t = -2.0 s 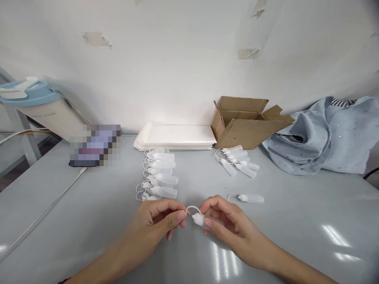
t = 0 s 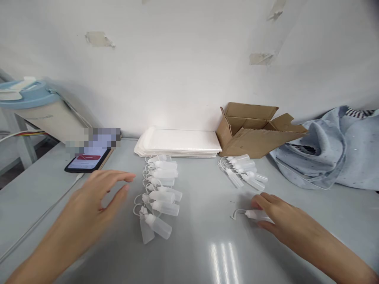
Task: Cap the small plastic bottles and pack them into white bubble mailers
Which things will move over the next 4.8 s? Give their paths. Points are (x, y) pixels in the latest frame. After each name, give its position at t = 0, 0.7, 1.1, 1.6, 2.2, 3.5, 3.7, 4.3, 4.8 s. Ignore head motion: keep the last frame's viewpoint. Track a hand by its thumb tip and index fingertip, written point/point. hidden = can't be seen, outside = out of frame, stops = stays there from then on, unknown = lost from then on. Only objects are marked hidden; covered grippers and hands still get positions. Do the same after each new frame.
small translucent dropper bottle: (259, 215) (222, 245) (219, 245) (220, 235) (210, 244) (207, 255) (205, 254) (210, 252) (177, 195)
left hand: (129, 187)/(131, 177) (177, 230)/(187, 227) (178, 231)/(186, 237) (177, 229)/(182, 231) (178, 234)/(185, 241) (184, 255)/(198, 265) (184, 255)/(200, 265) (183, 249)/(199, 258) (152, 199)/(155, 201)
right hand: (262, 219)/(254, 214) (223, 244)/(210, 240) (222, 242)/(205, 231) (224, 235)/(206, 221) (217, 247)/(199, 234) (219, 257)/(199, 248) (220, 256)/(198, 248) (219, 254)/(200, 242) (219, 226)/(216, 198)

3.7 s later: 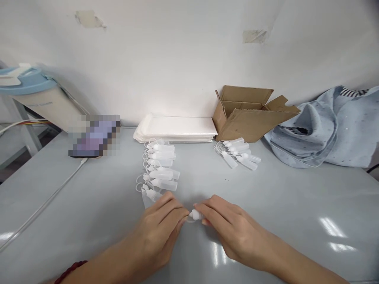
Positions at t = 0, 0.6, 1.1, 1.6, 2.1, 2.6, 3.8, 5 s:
small translucent dropper bottle: (199, 215) (203, 211) (173, 170) (167, 167) stops
small translucent dropper bottle: (229, 159) (229, 159) (229, 159) (230, 160) (227, 163) (227, 172) (206, 210) (206, 211)
left hand: (181, 217)/(194, 224) (180, 211)/(193, 216) (151, 173)/(154, 176) (143, 160)/(146, 160) (144, 164)/(148, 164) (153, 176)/(158, 174) (184, 201)/(186, 215) (183, 205)/(187, 216)
right hand: (212, 218)/(194, 213) (211, 215)/(195, 206) (212, 195)/(209, 173) (225, 171)/(221, 164) (224, 173)/(221, 175) (225, 174)/(222, 170) (210, 209)/(200, 205) (210, 210)/(201, 204)

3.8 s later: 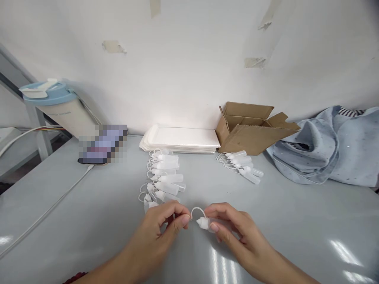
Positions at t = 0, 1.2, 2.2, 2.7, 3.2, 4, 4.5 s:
small translucent dropper bottle: (209, 225) (210, 226) (209, 226) (207, 233) (208, 228) stops
left hand: (187, 214)/(188, 229) (186, 219)/(190, 231) (185, 220)/(191, 227) (185, 231)/(192, 242) (186, 228)/(190, 233) (184, 226)/(193, 240) (186, 227)/(196, 237)
right hand: (213, 224)/(203, 219) (213, 225)/(204, 218) (213, 226)/(206, 221) (211, 233)/(203, 229) (211, 230)/(205, 225) stops

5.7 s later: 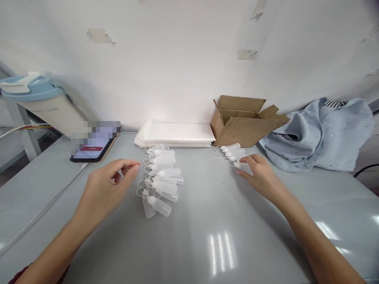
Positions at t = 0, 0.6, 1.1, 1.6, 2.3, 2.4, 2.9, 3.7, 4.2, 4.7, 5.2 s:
small translucent dropper bottle: (245, 167) (226, 182) (212, 205) (209, 208) (208, 217) (208, 218) (208, 218) (208, 217) (205, 223) (206, 218) (206, 223)
left hand: (138, 169)/(138, 168) (168, 192)/(175, 189) (182, 208)/(184, 216) (180, 214)/(184, 217) (185, 217)/(191, 224) (185, 216)/(191, 224) (185, 215)/(190, 225) (185, 217)/(190, 228) (186, 223)/(189, 235) (184, 219)/(190, 218) (185, 223)/(186, 235)
right hand: (239, 169)/(239, 163) (223, 183)/(220, 182) (212, 199)/(204, 203) (211, 207)/(203, 206) (211, 213)/(201, 213) (210, 214)/(200, 215) (209, 213)/(199, 215) (207, 212)/(199, 215) (207, 223)/(198, 223) (207, 220)/(197, 218) (206, 225)/(195, 225)

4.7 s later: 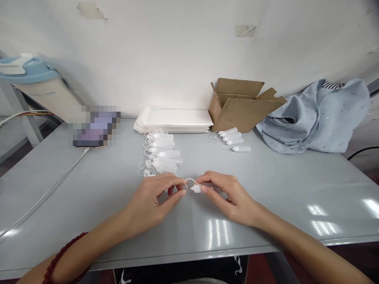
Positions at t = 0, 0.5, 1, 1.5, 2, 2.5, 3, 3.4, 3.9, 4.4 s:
small translucent dropper bottle: (203, 188) (202, 192) (202, 191) (201, 193) (204, 190) (191, 187) (159, 175) stops
small translucent dropper bottle: (242, 148) (242, 148) (242, 148) (242, 148) (242, 148) (242, 148) (242, 148) (242, 149) (243, 149) (217, 164)
left hand: (183, 190)/(188, 190) (183, 192)/(185, 203) (184, 198)/(189, 199) (184, 195)/(188, 201) (186, 196)/(189, 193) (172, 187)/(170, 194) (149, 165)/(138, 178) (146, 157)/(138, 173) (151, 155)/(147, 173) (176, 183)/(181, 180)
right hand: (203, 189)/(195, 189) (203, 193)/(193, 194) (202, 192)/(193, 193) (203, 193)/(193, 194) (205, 190)/(196, 191) (205, 189)/(198, 186) (229, 149)/(228, 148) (237, 153)/(235, 148) (242, 154)/(235, 148) (214, 162)/(207, 163)

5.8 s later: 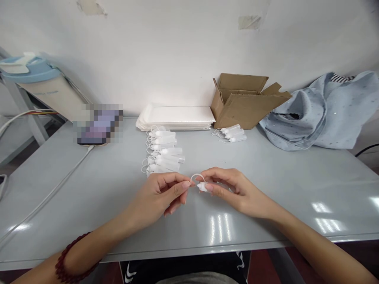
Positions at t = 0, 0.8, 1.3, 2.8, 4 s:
small translucent dropper bottle: (208, 187) (208, 188) (208, 189) (205, 189) (167, 142)
left hand: (191, 182)/(189, 196) (191, 182)/(188, 197) (192, 185)/(190, 198) (188, 187)/(189, 196) (144, 143)/(146, 139)
right hand: (206, 187)/(193, 183) (206, 187)/(194, 183) (206, 188)/(195, 184) (202, 191)/(200, 175) (243, 143)/(235, 139)

